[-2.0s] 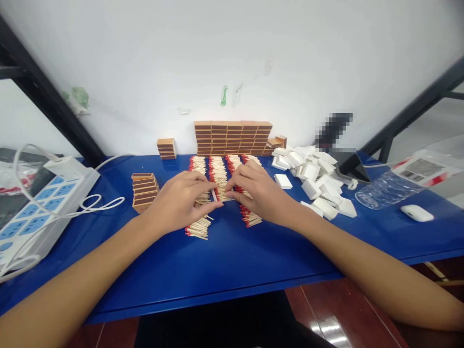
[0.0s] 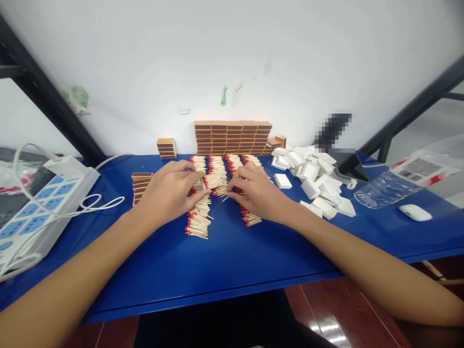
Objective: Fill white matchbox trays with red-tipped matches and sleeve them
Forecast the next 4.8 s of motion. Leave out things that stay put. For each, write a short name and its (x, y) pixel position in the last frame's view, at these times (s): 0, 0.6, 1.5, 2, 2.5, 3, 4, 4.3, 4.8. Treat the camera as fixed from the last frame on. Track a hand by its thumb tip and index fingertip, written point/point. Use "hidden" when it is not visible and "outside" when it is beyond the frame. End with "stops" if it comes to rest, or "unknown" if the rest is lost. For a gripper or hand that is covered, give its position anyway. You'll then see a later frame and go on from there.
white matchbox tray filled with matches: (212, 181) (214, 182) (222, 190) (233, 175) (246, 160) (244, 161) (230, 177) (229, 181) (228, 181)
orange matchbox sleeve: (142, 175) (142, 175) (142, 175) (142, 175) (142, 175) (147, 163) (207, 178) stops
left hand: (208, 189)/(204, 179) (209, 190)/(204, 181) (219, 199)/(217, 184) (169, 150)/(168, 143) (145, 172)/(142, 164) (154, 161)/(147, 162) (204, 173)/(200, 186) (206, 175)/(205, 185) (203, 176)/(205, 178)
right hand: (230, 192)/(230, 194) (229, 195)/(229, 198) (226, 201)/(224, 186) (234, 183)/(234, 171) (248, 167)/(249, 158) (246, 167)/(247, 159) (232, 183)/(237, 175) (230, 191)/(234, 181) (230, 193)/(233, 180)

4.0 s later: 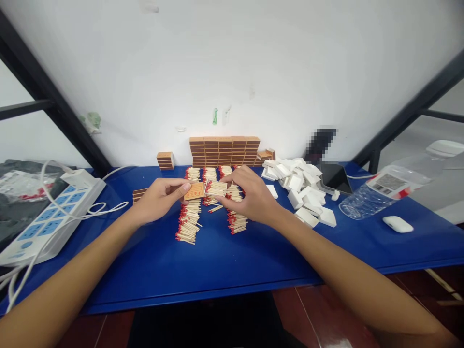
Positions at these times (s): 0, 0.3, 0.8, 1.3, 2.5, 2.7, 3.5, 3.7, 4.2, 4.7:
orange matchbox sleeve: (194, 191) (196, 193) (197, 194) (204, 198) (142, 167) (147, 170) (153, 166) stops
white matchbox tray: (272, 191) (272, 191) (272, 191) (272, 191) (272, 191) (272, 191) (272, 191) (272, 191) (270, 192) (244, 171)
left hand: (193, 186)/(192, 197) (195, 188)/(196, 196) (193, 188)/(197, 190) (202, 195)/(208, 194) (150, 162)/(142, 162) (152, 167)/(144, 164) (153, 158)/(146, 154) (174, 171)/(171, 169) (183, 184)/(181, 182) (202, 198)/(199, 184)
right hand: (217, 195)/(222, 188) (215, 202)/(220, 193) (215, 203)/(218, 192) (209, 215)/(208, 190) (215, 193)/(214, 171) (217, 191)/(215, 178) (244, 171)/(244, 174) (257, 169)/(258, 172) (262, 189)/(269, 185) (243, 168)/(242, 166)

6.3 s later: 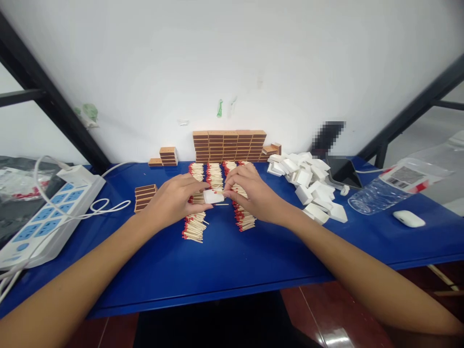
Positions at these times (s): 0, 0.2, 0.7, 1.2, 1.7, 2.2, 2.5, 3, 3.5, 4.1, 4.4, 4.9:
white matchbox tray: (214, 196) (216, 198) (210, 192) (207, 190) (209, 193) (212, 195) (203, 184) (203, 187) (213, 198) (211, 193) (206, 187) (208, 192)
left hand: (211, 206)/(209, 187) (215, 208)/(215, 183) (206, 199)/(209, 178) (204, 196)/(207, 176) (205, 200)/(209, 179) (208, 200)/(212, 182) (200, 191)/(202, 172) (202, 194)/(205, 174) (211, 206)/(213, 178) (208, 201)/(212, 173) (202, 194)/(206, 167) (206, 200)/(209, 174)
right hand: (225, 192)/(228, 195) (223, 196)/(224, 199) (226, 195)/(227, 198) (225, 205)/(226, 203) (222, 195)/(223, 198) (223, 193)/(224, 196) (224, 198)/(225, 199) (226, 200)/(229, 202) (222, 195)/(223, 197) (224, 195)/(224, 197) (224, 206)/(228, 208) (225, 202)/(228, 206)

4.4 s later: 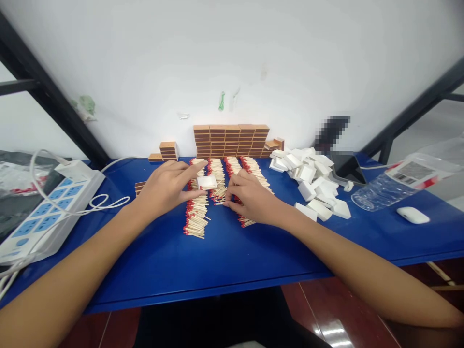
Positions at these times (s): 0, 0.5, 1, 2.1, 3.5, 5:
white matchbox tray: (207, 182) (210, 187) (216, 195) (211, 185) stops
left hand: (203, 190)/(207, 162) (207, 196)/(211, 169) (215, 205)/(220, 172) (206, 192)/(211, 162) (208, 193)/(211, 164) (204, 189)/(209, 162)
right hand: (225, 202)/(229, 204) (227, 198)/(229, 202) (225, 195)/(226, 195) (234, 212)/(230, 215) (224, 186)/(225, 189) (220, 202)/(220, 201)

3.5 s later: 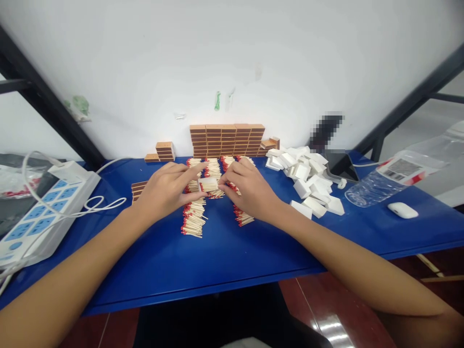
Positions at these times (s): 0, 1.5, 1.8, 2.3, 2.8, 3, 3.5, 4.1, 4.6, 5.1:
white matchbox tray: (208, 184) (205, 182) (205, 182) (210, 189) (213, 192) (212, 191) (205, 181) stops
left hand: (204, 193)/(207, 164) (200, 189)/(205, 162) (201, 190)/(206, 162) (207, 196)/(211, 169) (212, 201)/(216, 173) (211, 199)/(213, 171) (200, 188)/(203, 161) stops
right hand: (221, 185)/(222, 189) (216, 201)/(216, 201) (218, 201)/(218, 202) (220, 187)/(221, 190) (219, 189)/(220, 192) (219, 187)/(220, 190) (222, 199)/(224, 199) (223, 196)/(224, 196) (225, 196)/(227, 198) (225, 196)/(228, 199)

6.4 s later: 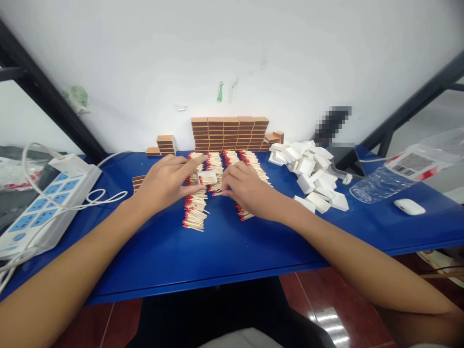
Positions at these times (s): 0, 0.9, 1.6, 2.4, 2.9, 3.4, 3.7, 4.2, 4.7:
white matchbox tray: (207, 177) (207, 177) (207, 176) (207, 177) (215, 186) (215, 186) (206, 172) (206, 175) (216, 188)
left hand: (203, 185)/(207, 157) (203, 184)/(206, 155) (203, 184)/(208, 156) (203, 184)/(208, 155) (213, 195)/(217, 163) (214, 196)/(217, 164) (203, 181)/(204, 152) (202, 184)/(205, 155) (214, 197)/(218, 167)
right hand: (222, 190)/(224, 191) (223, 190)/(224, 190) (223, 187)/(225, 188) (221, 193)/(222, 193) (221, 180)/(220, 181) (221, 180)/(219, 183) (225, 184)/(224, 185) (223, 190)/(225, 193) (222, 183)/(222, 186)

